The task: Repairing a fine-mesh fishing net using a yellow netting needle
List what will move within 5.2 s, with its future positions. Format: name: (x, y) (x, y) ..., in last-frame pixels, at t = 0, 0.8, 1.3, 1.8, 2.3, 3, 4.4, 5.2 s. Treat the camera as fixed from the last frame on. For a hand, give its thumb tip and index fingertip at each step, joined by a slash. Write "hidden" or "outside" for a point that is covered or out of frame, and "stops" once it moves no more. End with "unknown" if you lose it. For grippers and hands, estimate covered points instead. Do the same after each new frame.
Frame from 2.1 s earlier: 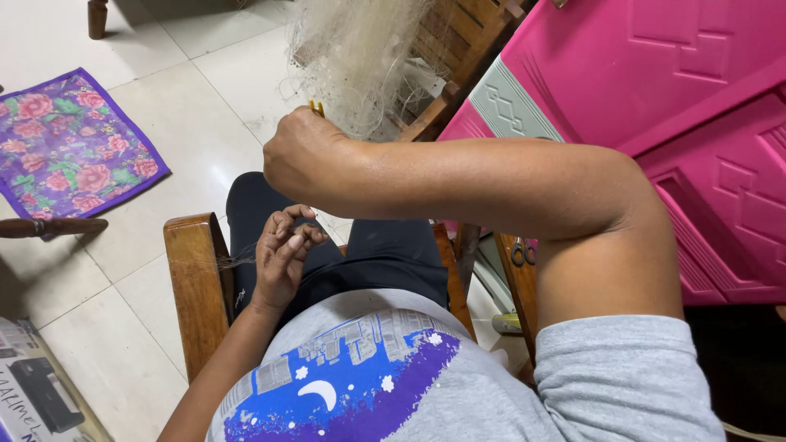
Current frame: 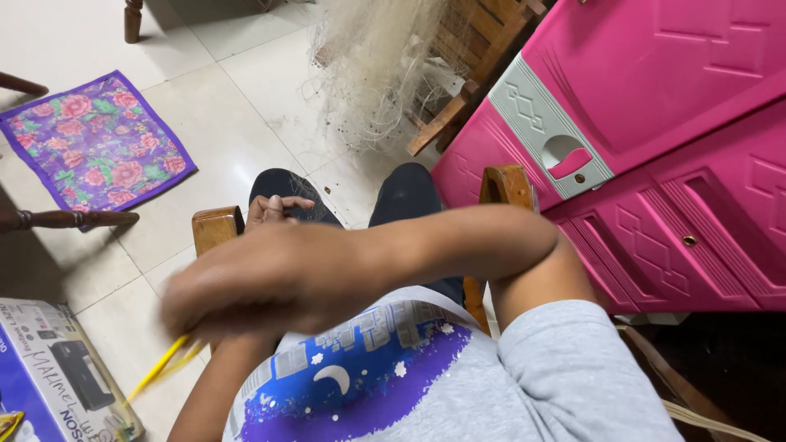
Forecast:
yellow netting needle: (166, 361) (316, 218) (299, 227) (389, 199) (297, 299) (320, 295) (297, 325) (372, 202)
fine-mesh fishing net: (375, 76) (369, 75) (369, 78) (369, 80) (375, 83) (375, 89) (388, 84) (391, 79)
left hand: (281, 209)/(289, 216) (262, 207)/(275, 224) (284, 210)/(296, 229) (278, 210)/(290, 227) (292, 227)/(277, 237) (293, 222)/(268, 233) (319, 218)/(307, 217) (284, 203)/(319, 215)
right hand: (200, 330)/(177, 338) (321, 217)/(319, 213) (301, 228)/(295, 217) (389, 212)/(383, 202) (296, 306)/(268, 286) (297, 324)/(264, 302) (289, 323)/(254, 312) (346, 202)/(336, 180)

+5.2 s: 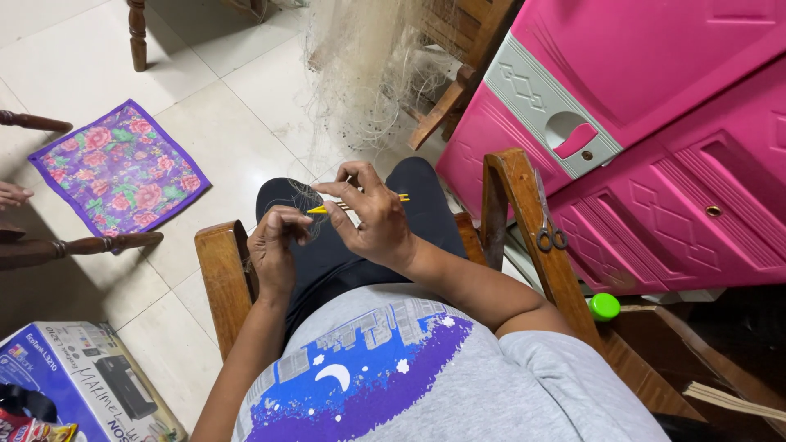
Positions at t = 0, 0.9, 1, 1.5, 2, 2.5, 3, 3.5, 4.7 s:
yellow netting needle: (354, 204) (305, 214) (305, 227) (348, 238) (350, 265) (334, 275) (398, 211) (382, 219) (345, 198)
left hand: (271, 213)/(309, 220) (279, 216)/(315, 218) (278, 215)/(313, 222) (273, 215)/(314, 219) (301, 200)/(314, 212) (295, 217)/(303, 224) (280, 207)/(282, 215) (285, 207)/(285, 212) (290, 218)/(291, 221)
right hand: (328, 206)/(315, 185) (295, 229)/(288, 219) (304, 241)/(301, 237) (335, 251)/(326, 230) (319, 256)/(308, 255) (311, 271)/(293, 256) (398, 217)/(379, 201) (398, 220)/(389, 218) (329, 206)/(321, 207)

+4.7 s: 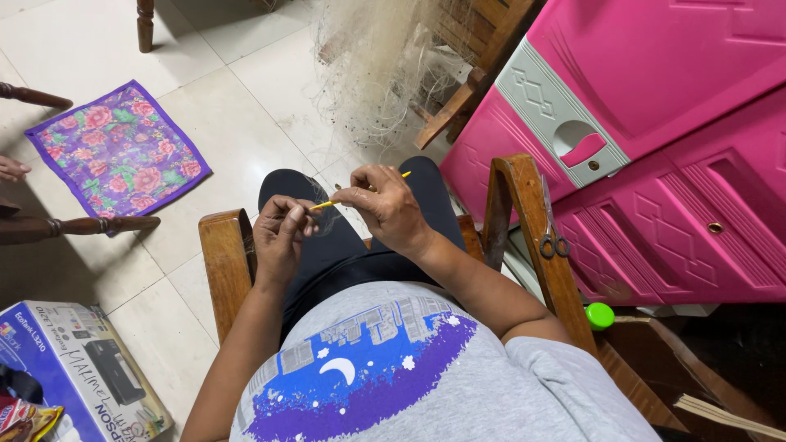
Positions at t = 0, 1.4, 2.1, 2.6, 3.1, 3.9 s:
yellow netting needle: (359, 192) (333, 279) (319, 307) (328, 286) (362, 245) (253, 156)
fine-mesh fishing net: (373, 76) (378, 79) (375, 75) (365, 63) (358, 55) (346, 58)
left hand: (300, 208)/(300, 212) (310, 212)/(314, 213) (302, 207)/(289, 193) (261, 201)/(259, 199) (225, 200)/(232, 203) (239, 198)/(243, 205)
right hand: (342, 198)/(334, 199) (341, 283)/(316, 271) (321, 307)/(281, 292) (326, 293)/(296, 274) (351, 262)/(332, 234) (247, 178)/(247, 187)

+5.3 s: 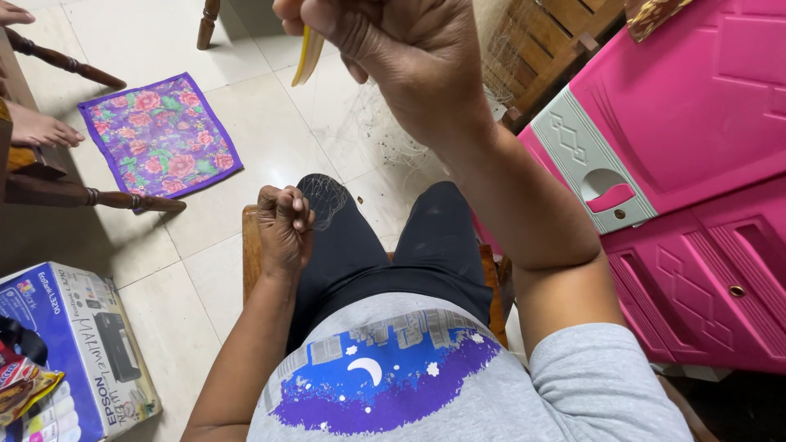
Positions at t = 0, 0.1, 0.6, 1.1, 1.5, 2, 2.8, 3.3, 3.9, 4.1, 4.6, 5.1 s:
yellow netting needle: (308, 47) (309, 47) (313, 46) (323, 42) (325, 34) (325, 39) (325, 48) (364, 162) (365, 183) (364, 183) (346, 188) (328, 247)
fine-mesh fishing net: (403, 141) (403, 142) (403, 146) (403, 145) (402, 143) (398, 145) (477, 66) (426, 82) stops
left hand: (285, 195)/(284, 206) (286, 193)/(287, 206) (288, 193)/(301, 206) (275, 199)/(290, 213) (276, 209)/(276, 203) (302, 197)/(278, 203) (307, 194)/(285, 212) (303, 190)/(283, 211) (305, 193)/(285, 213) (306, 194)/(287, 210) (314, 200)/(295, 208) (314, 195)/(295, 206)
right hand: (314, 14)/(303, 2) (315, 9)/outside (315, 8)/outside outside outside unknown

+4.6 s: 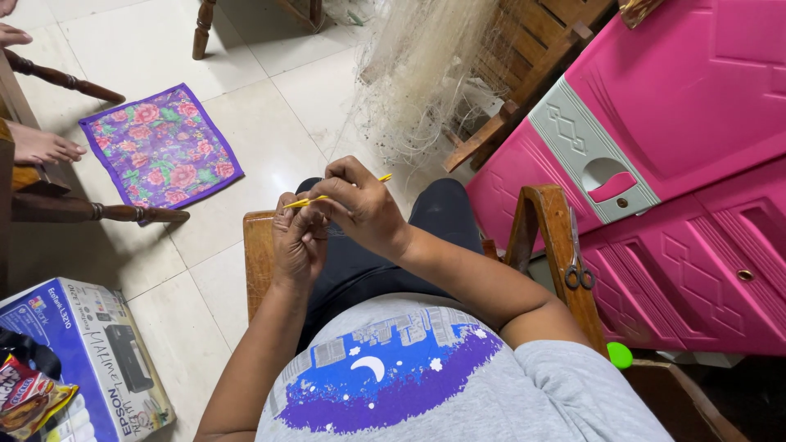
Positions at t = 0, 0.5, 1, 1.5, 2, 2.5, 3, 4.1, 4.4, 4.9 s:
yellow netting needle: (338, 193) (321, 253) (346, 260) (379, 272) (355, 294) (351, 296) (369, 275) (327, 169) (319, 150) (322, 161)
left hand: (310, 206)/(291, 214) (309, 201)/(291, 212) (302, 197)/(282, 211) (296, 204)/(285, 208) (300, 207)/(291, 207) (340, 215)/(307, 212) (341, 213)/(309, 212) (282, 213)/(293, 223) (283, 218)/(294, 223) (287, 221)/(295, 225)
right hand: (310, 199)/(307, 194) (319, 279)/(312, 272) (338, 267)/(325, 256) (351, 267)/(332, 263) (334, 286)/(317, 289) (327, 290)/(310, 290) (338, 270)/(319, 267) (280, 206)/(286, 199) (286, 194)/(283, 176) (295, 204)/(291, 182)

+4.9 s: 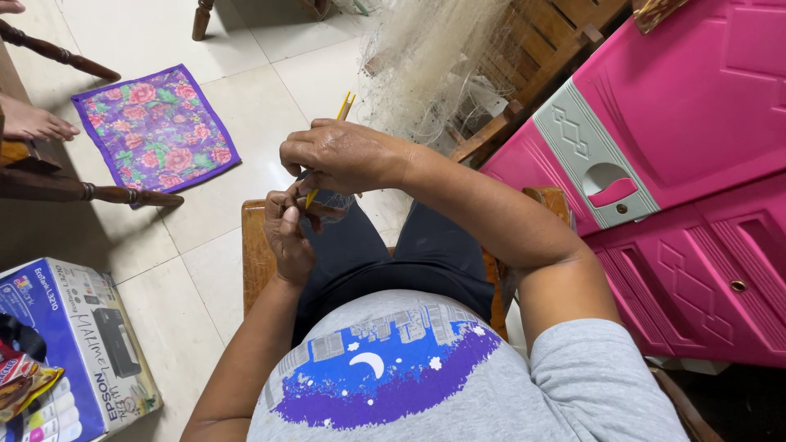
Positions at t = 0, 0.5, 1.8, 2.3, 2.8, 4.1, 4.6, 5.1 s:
yellow netting needle: (330, 150) (337, 146) (329, 181) (305, 199) (379, 212) (395, 186) (508, 202) (378, 210)
left hand: (291, 209)/(298, 214) (290, 209)/(298, 213) (293, 214)/(297, 211) (277, 209)/(282, 209) (282, 204)/(284, 209) (296, 201)/(306, 213) (334, 197)/(300, 214) (318, 193)/(314, 222)
right hand: (300, 192)/(297, 170) (307, 193)/(305, 170) (309, 221)/(306, 205) (295, 230)/(293, 237) (385, 226)/(373, 223) (374, 189)/(362, 187) (481, 208)/(468, 190) (360, 213)/(351, 207)

